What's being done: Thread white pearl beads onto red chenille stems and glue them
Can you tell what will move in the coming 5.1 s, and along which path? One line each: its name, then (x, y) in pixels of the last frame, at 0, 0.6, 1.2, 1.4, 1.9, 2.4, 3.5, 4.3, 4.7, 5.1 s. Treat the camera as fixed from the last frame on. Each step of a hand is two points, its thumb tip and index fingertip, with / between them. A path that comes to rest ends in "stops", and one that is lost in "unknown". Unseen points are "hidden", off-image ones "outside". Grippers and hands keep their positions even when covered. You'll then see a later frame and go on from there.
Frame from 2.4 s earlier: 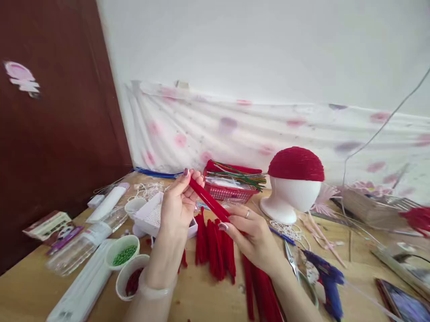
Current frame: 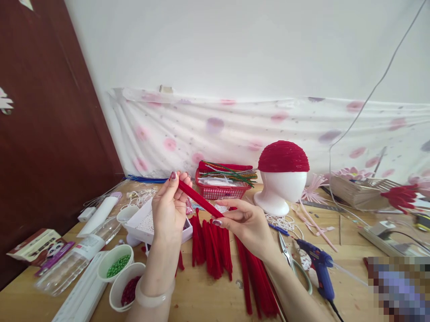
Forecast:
small bunch of red chenille stems: (200, 199) (208, 185) (211, 186) (211, 186) (223, 211) (200, 234) (200, 237) (207, 225) (210, 224) (225, 234)
pile of short red chenille stems: (212, 245) (212, 245) (212, 245) (212, 245) (212, 245) (212, 245) (226, 238) (225, 232) (234, 240) (217, 242)
left hand: (178, 176)/(177, 173) (222, 184)/(222, 181) (220, 185)/(221, 180) (222, 186)/(224, 184) (231, 194)/(231, 209) (208, 237)/(207, 238) (200, 254)/(203, 250) (212, 228)/(204, 224) (215, 243)/(213, 233) (207, 244)/(215, 243)
right hand: (216, 219)/(215, 203) (224, 208)/(223, 205) (226, 203)/(224, 207) (221, 211)/(218, 210) (229, 242)/(236, 261) (227, 256)/(231, 263) (222, 242)/(226, 232) (223, 239)/(225, 230) (223, 227)/(230, 213) (215, 217)/(218, 221)

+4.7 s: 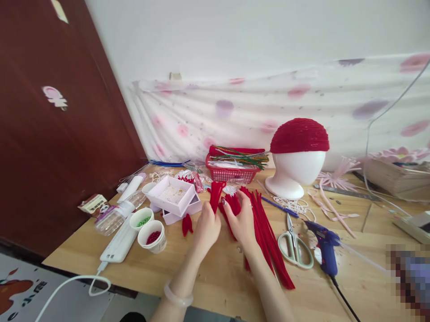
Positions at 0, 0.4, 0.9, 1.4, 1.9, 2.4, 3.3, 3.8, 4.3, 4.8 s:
small bunch of red chenille stems: (215, 199) (224, 204) (179, 166) (169, 181) (169, 186) (169, 186) (169, 186) (175, 181) (178, 156) (192, 183)
white box of pearl beads: (171, 195) (171, 195) (171, 195) (171, 195) (171, 195) (171, 195) (169, 195) (173, 191) (177, 168) (190, 194)
left hand: (219, 214)/(218, 207) (209, 212)/(216, 212) (207, 225)/(208, 223) (210, 232)/(209, 231) (201, 242)/(206, 243) (193, 256)/(196, 263) (184, 242)/(188, 246) (186, 243)/(187, 246) (185, 242)/(187, 246) (180, 241)/(189, 239)
right hand: (225, 201)/(234, 190) (216, 189)/(219, 194) (166, 172)/(172, 170) (165, 186)/(168, 182) (189, 179)/(191, 176) (184, 225)/(190, 222) (170, 203)/(177, 176) (176, 199)/(185, 173) (182, 172)/(195, 159) (190, 197)/(203, 185)

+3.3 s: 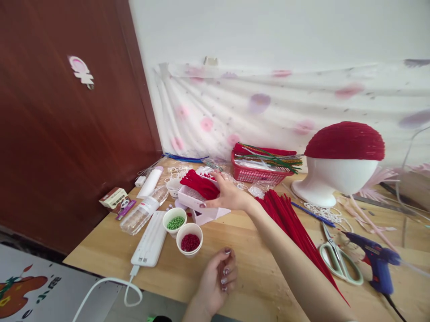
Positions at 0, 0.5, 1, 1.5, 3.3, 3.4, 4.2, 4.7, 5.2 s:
small bunch of red chenille stems: (200, 184) (207, 180) (217, 153) (232, 185) (239, 223) (237, 219) (210, 186) stops
white box of pearl beads: (201, 195) (206, 191) (217, 167) (231, 197) (244, 235) (242, 234) (213, 198) (208, 197) (210, 195)
red chenille flower with pearls: (210, 176) (210, 176) (210, 176) (210, 176) (197, 167) (190, 175) stops
left hand: (231, 252)/(231, 255) (231, 252)/(230, 255) (230, 252)/(230, 255) (227, 251)/(232, 247) (233, 249)/(231, 224) (232, 247)/(231, 225) (219, 225)/(220, 222) (224, 229)/(212, 221) (223, 224)/(209, 213)
right hand: (206, 204)/(209, 175) (213, 201)/(218, 172) (227, 172)/(234, 158) (235, 201)/(242, 187) (204, 171)/(204, 172) (209, 175)/(212, 179) (214, 184)/(216, 183) (223, 171)/(230, 177) unknown

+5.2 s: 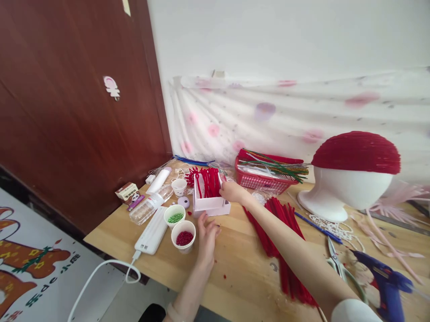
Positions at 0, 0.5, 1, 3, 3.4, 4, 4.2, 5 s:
pile of short red chenille stems: (265, 233) (265, 233) (265, 228) (287, 228) (287, 228) (266, 222) (262, 221) (257, 227)
left hand: (218, 224)/(207, 213) (220, 227)/(215, 215) (255, 220)/(251, 211) unknown

